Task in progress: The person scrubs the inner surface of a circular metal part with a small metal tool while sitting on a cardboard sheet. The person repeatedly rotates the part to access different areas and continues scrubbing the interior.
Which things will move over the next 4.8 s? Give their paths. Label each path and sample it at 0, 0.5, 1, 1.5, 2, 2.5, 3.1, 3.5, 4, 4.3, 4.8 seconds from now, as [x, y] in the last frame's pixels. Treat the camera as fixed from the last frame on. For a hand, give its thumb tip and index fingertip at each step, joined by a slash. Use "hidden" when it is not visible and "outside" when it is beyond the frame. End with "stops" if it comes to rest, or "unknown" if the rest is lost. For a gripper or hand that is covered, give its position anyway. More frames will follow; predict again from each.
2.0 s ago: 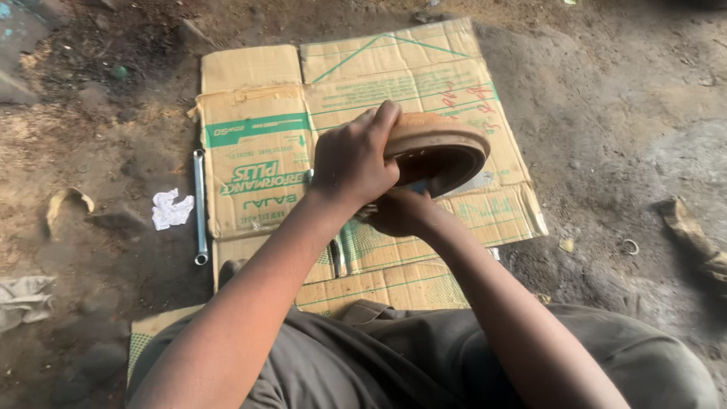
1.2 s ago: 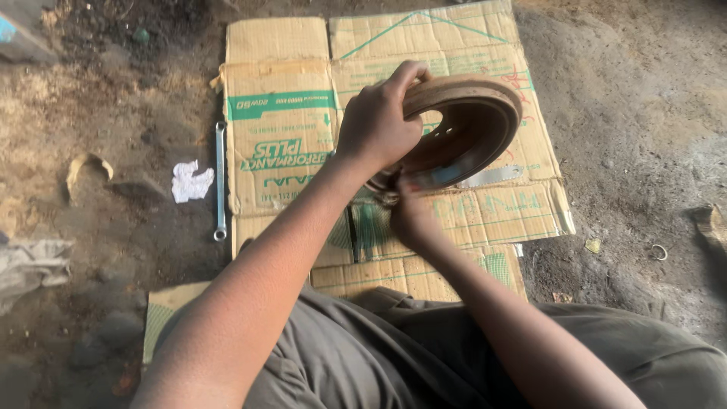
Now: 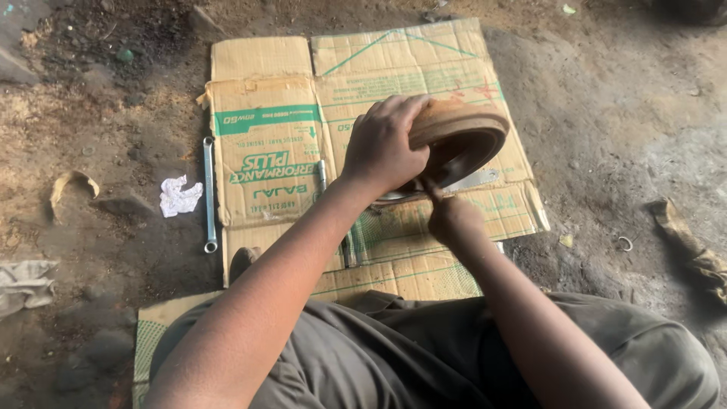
rusty brake drum: [441, 148] [446, 145] [437, 153] [432, 146] [430, 148] [437, 147] [423, 150] [503, 149] [463, 138] [463, 147] [458, 148]
brown sandpaper piece: [423, 183] [412, 188] [402, 193] hidden hidden hidden hidden hidden hidden hidden hidden
left hand: [423, 143]/[427, 94] [439, 114]/[437, 95] [428, 118]/[429, 102] [407, 101]/[419, 93] [412, 106]/[417, 94] [426, 94]/[428, 102] [490, 159]/[483, 132] [486, 116]/[510, 82] [439, 116]/[464, 80] [454, 125]/[479, 84] [486, 143]/[469, 93]
right hand: [415, 232]/[414, 178] [419, 184]/[417, 148] [420, 228]/[400, 194] [387, 206]/[378, 156] [392, 228]/[389, 173] [458, 115]/[452, 144] [409, 159]/[411, 164] [402, 153]/[400, 148] [376, 230]/[376, 191] [388, 226]/[391, 215] [383, 235]/[380, 186]

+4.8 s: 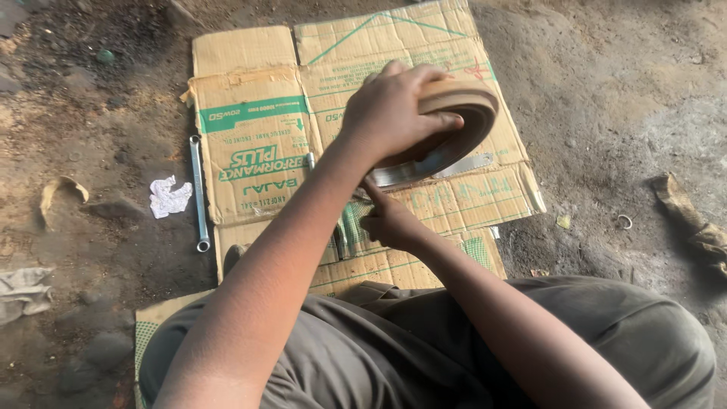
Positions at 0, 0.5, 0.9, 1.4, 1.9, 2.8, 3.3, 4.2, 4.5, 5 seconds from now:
rusty brake drum: [432, 134] [414, 137] [409, 137] [414, 126] [427, 114] [444, 63] [441, 62] [444, 55] [440, 58] [436, 49]
brown sandpaper piece: hidden hidden [482, 102] [493, 66] [519, 76] hidden hidden hidden hidden hidden
left hand: [459, 128]/[441, 76] [423, 73]/[415, 69] [434, 117]/[413, 90] [366, 115]/[362, 88] [360, 105]/[345, 86] [337, 30]/[334, 13] [329, 43]/[319, 20] [328, 58]/[314, 30] [328, 57]/[314, 28] [332, 24]/outside
right hand: [366, 224]/[361, 175] [462, 111]/[469, 117] [494, 103]/[493, 113] [466, 113]/[480, 76] [494, 116]/[501, 101] [537, 109]/[546, 94] [545, 106]/[556, 79] [551, 98]/[558, 75] [550, 106]/[559, 75] [553, 109]/[558, 101]

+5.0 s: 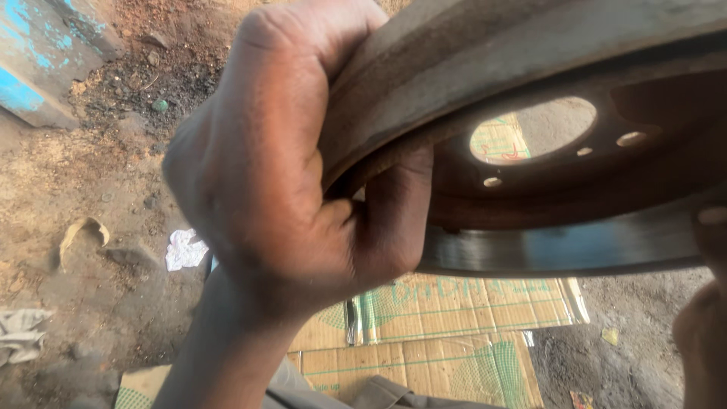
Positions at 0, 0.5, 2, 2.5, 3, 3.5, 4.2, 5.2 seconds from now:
rusty brake drum: [534, 131] [503, 101] [482, 207] [497, 202] [481, 201] [489, 203] [485, 200] [522, 203]
brown sandpaper piece: hidden hidden [604, 180] [695, 187] hidden hidden [443, 353] [443, 353]
flat metal strip: hidden hidden [587, 310] [587, 310] [587, 310] [587, 310] [527, 278] hidden
left hand: [394, 81]/[374, 10] [400, 69]/outside [475, 189]/[457, 140] [517, 210]/[501, 126] [519, 193]/[484, 123] [525, 199]/[486, 130] [521, 188]/[483, 136] [557, 252]/[523, 159]

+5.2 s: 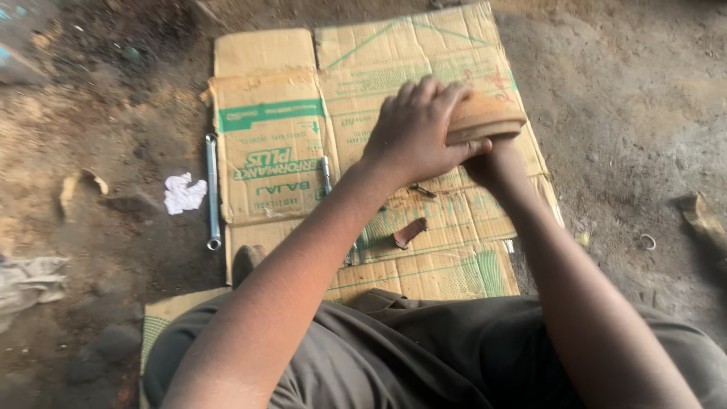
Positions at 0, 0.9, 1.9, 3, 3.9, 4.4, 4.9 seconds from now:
rusty brake drum: [463, 123] [454, 132] [448, 118] [451, 97] [456, 95] [457, 95] [449, 93]
brown sandpaper piece: [410, 232] [410, 232] [445, 147] [472, 113] [489, 106] [489, 96] [464, 109]
left hand: [487, 156]/[463, 89] [474, 137]/[454, 83] [453, 114]/[469, 112] [469, 113]/[452, 107] [481, 125]/[477, 99] [486, 122]/[470, 100] [472, 100]/[457, 93]
right hand: [450, 144]/[450, 122] [478, 163]/[475, 146] [459, 155]/[454, 145] [485, 114]/[487, 113] [539, 117]/[565, 113] [527, 103]/[536, 79] [486, 110]/[469, 98]

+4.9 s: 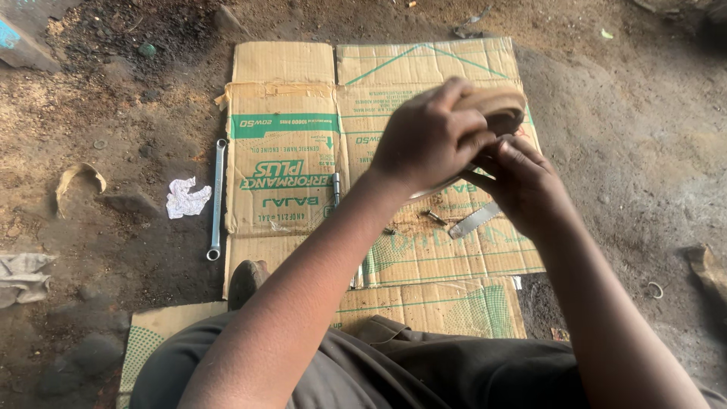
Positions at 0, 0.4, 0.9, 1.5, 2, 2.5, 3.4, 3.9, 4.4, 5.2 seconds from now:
rusty brake drum: [468, 127] [457, 132] [472, 130] [484, 154] [483, 151] [478, 144] [472, 143] stops
brown sandpaper piece: [488, 148] [467, 148] [490, 152] hidden hidden hidden hidden hidden hidden hidden
left hand: [491, 136]/[476, 128] [485, 129]/[470, 121] [503, 136]/[487, 126] [509, 164]/[515, 104] [512, 169]/[493, 110] [502, 142]/[480, 104] [500, 154]/[467, 99] [511, 148]/[469, 76] [482, 148]/[470, 63] [487, 153]/[469, 84]
right hand: [503, 148]/[486, 134] [476, 152]/[471, 141] [504, 131]/[483, 134] [432, 195]/[436, 174] [429, 178]/[432, 158] [424, 206]/[442, 170] [419, 184]/[413, 165] [405, 202]/[401, 192] [428, 205]/[424, 198] [448, 171]/[449, 168]

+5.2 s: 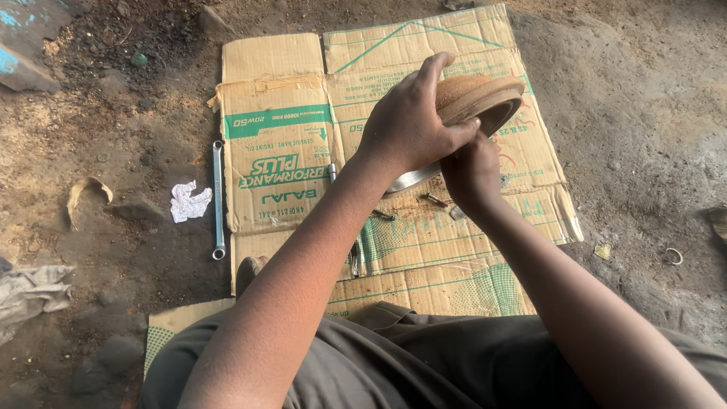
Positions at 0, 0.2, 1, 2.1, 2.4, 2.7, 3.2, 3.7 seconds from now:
rusty brake drum: [457, 123] [457, 121] [453, 118] [452, 123] [455, 125] [462, 125] [450, 130] [440, 131]
left hand: [472, 126]/[445, 54] [472, 126]/[449, 60] [470, 126]/[449, 75] [450, 79]/[454, 66] [460, 91]/[464, 72] [461, 87]/[460, 74] [451, 97]/[448, 87] [441, 90]/[437, 79]
right hand: [439, 149]/[440, 146] [409, 170]/[404, 162] [417, 136]/[410, 121] [413, 153]/[411, 143] [461, 147]/[459, 144] [409, 167]/[404, 157] [438, 171]/[429, 163] [408, 158]/[403, 143]

